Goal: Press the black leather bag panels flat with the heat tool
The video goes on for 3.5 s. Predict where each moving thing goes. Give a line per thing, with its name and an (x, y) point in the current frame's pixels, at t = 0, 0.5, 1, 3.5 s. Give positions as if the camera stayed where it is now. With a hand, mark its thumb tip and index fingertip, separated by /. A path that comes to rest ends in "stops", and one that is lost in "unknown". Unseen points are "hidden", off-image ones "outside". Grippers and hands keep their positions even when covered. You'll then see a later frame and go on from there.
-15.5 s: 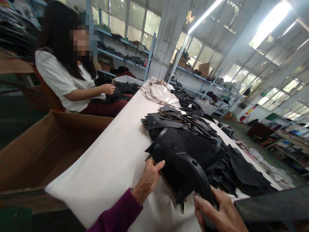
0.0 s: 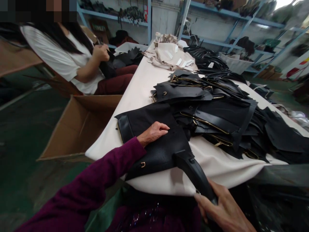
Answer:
black handheld heat tool: (196, 175) (191, 192) (185, 214) hidden
black leather bag panel with gold zipper: (154, 143) (157, 140) (156, 145) (165, 147)
left hand: (168, 133)/(172, 133) (154, 131)/(160, 129) (134, 178)/(136, 177) (170, 170)/(165, 169)

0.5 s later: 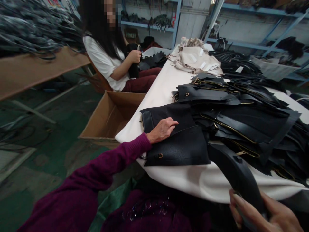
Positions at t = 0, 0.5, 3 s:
black handheld heat tool: (209, 188) (201, 205) hidden
black leather bag panel with gold zipper: (176, 135) (176, 139) (184, 143)
left hand: (174, 127)/(180, 126) (154, 164)/(154, 164) (187, 165)/(182, 163)

